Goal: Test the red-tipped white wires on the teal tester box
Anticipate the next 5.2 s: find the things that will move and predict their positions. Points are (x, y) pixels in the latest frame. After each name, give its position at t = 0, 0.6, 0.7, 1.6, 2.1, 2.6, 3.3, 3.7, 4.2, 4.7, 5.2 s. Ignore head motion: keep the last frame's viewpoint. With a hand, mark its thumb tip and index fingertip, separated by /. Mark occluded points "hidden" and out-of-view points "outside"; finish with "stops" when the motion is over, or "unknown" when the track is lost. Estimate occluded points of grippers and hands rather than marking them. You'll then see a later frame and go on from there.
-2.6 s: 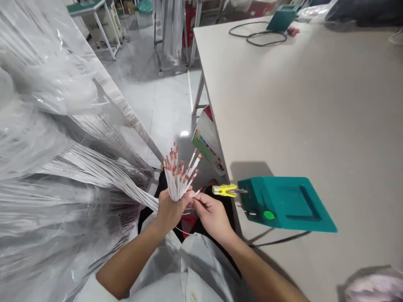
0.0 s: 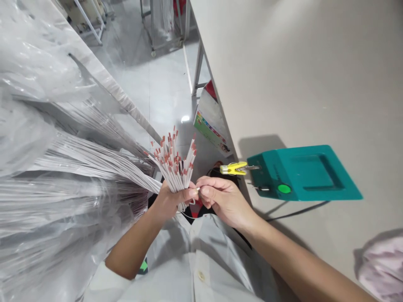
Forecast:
bundle of red-tipped white wires: (176, 172) (176, 169) (178, 169) (191, 174) (199, 164) (201, 160) (203, 159) (200, 159) (189, 165) (191, 177) (197, 177)
left hand: (197, 190)/(195, 195) (197, 185)/(195, 185) (197, 186)/(197, 187) (210, 191)/(206, 196) (216, 181)/(214, 171) (219, 175)/(216, 166) (223, 174)/(219, 165) (220, 174)/(215, 163) (209, 180)/(208, 168) (210, 197)/(209, 200) (216, 198)/(210, 195)
right hand: (201, 187)/(196, 188) (209, 184)/(201, 178) (206, 184)/(199, 176) (212, 185)/(205, 186) (251, 171)/(242, 162) (251, 164)/(246, 171) (242, 165)/(239, 168) (237, 169)/(232, 154) (225, 185)/(217, 179) (209, 189)/(207, 192) (212, 183)/(210, 186)

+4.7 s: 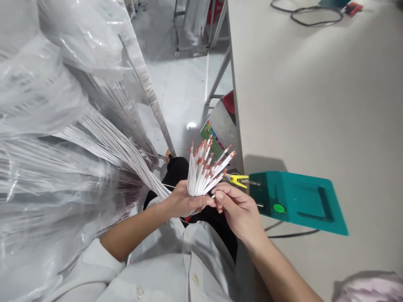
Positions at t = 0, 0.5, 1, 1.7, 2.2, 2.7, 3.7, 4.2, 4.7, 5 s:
bundle of red-tipped white wires: (201, 177) (208, 179) (200, 173) (207, 178) (215, 183) (198, 171) (198, 174) (197, 174) (189, 170) (199, 177)
left hand: (219, 200)/(215, 203) (224, 201)/(216, 199) (217, 187)/(214, 187) (216, 193)/(216, 190) (218, 208)/(214, 206) (213, 187)/(206, 192) (215, 193)/(210, 195) (213, 192)/(209, 195) (208, 186)/(204, 190) (216, 193)/(212, 196)
right hand: (218, 192)/(214, 194) (222, 187)/(218, 190) (219, 194)/(214, 200) (223, 195)/(218, 190) (224, 204)/(219, 205) (224, 205)/(216, 209) (223, 192)/(218, 194) (223, 187)/(218, 193) (217, 197)/(212, 203) (220, 189)/(216, 190)

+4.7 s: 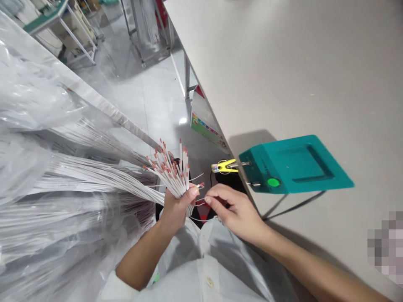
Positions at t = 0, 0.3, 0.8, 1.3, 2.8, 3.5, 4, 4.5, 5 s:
bundle of red-tipped white wires: (174, 178) (185, 182) (179, 179) (188, 184) (191, 185) (190, 183) (192, 183) (188, 180) (187, 182)
left hand: (196, 188)/(196, 193) (205, 193)/(205, 196) (198, 187)/(200, 190) (205, 195)/(203, 201) (204, 193)/(204, 189) (202, 191)/(203, 197) (205, 194)/(201, 202) (201, 190)/(202, 194) (200, 192)/(200, 198)
right hand: (208, 196)/(207, 203) (206, 188)/(204, 190) (213, 196)/(207, 196) (209, 189)/(204, 193) (207, 190)/(209, 195) (211, 190)/(203, 187) (212, 194)/(205, 189) (212, 189)/(207, 181) (210, 195)/(205, 194)

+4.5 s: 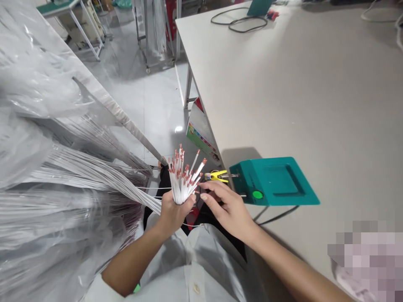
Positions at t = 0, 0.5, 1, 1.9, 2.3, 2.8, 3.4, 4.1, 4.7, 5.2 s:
bundle of red-tipped white wires: (183, 185) (182, 187) (188, 188) (192, 170) (199, 168) (196, 170) (188, 180) (189, 183) (180, 179) (184, 181)
left hand: (194, 195)/(194, 199) (193, 198)/(192, 203) (198, 203)/(194, 208) (210, 184)/(206, 179) (212, 184)/(207, 178) (208, 184)/(203, 181) (205, 200)/(202, 202) (205, 199)/(201, 196) (196, 190)/(196, 188) (200, 193)/(197, 188)
right hand: (204, 195)/(200, 187) (202, 201)/(197, 199) (201, 195)/(196, 202) (229, 174)/(225, 178) (232, 174)/(228, 180) (220, 182)/(215, 164) (202, 195)/(197, 189) (201, 191)/(198, 191) (199, 197)/(198, 206) (206, 192)/(201, 187)

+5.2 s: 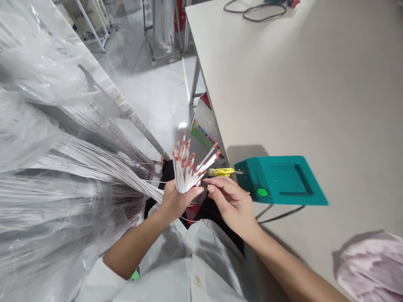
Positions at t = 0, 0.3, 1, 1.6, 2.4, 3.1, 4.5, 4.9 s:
bundle of red-tipped white wires: (187, 174) (192, 176) (193, 178) (185, 175) (180, 179) (178, 176) (190, 169) (195, 163)
left hand: (203, 187)/(200, 183) (207, 191)/(205, 187) (205, 195)/(202, 191) (199, 189)/(194, 193) (197, 197)/(195, 198) (196, 189)/(195, 194) (205, 184)/(203, 172) (211, 178)/(208, 171)
right hand: (209, 187)/(204, 181) (205, 187)/(203, 187) (207, 190)/(206, 191) (209, 200)/(200, 204) (200, 193)/(197, 193) (200, 185)/(197, 187) (235, 176)/(228, 165) (238, 169)/(232, 175)

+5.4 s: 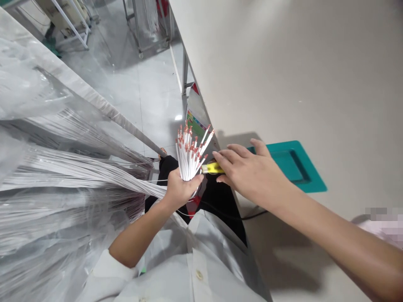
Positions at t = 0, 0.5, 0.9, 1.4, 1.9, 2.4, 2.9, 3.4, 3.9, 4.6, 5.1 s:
bundle of red-tipped white wires: (190, 162) (177, 167) (177, 178) (180, 175) (160, 171) (176, 179) (183, 181) (177, 179) (171, 184) (164, 178) (161, 174)
left hand: (204, 175)/(200, 165) (195, 181)/(191, 172) (195, 197)/(193, 197) (195, 190)/(193, 187) (179, 177)/(181, 187) (190, 187)/(193, 184) (194, 192)/(193, 190) (191, 190)/(191, 193) (191, 202)/(189, 202) (185, 194)/(186, 195) (182, 183)/(182, 187)
right hand: (220, 169)/(214, 157) (210, 184)/(205, 175) (193, 191)/(192, 187) (196, 191)/(191, 188) (199, 189)/(198, 195) (195, 198)/(185, 196) (197, 185)/(195, 189) (205, 185)/(200, 180) (192, 200)/(190, 198) (189, 188)/(185, 188) (199, 190)/(192, 189)

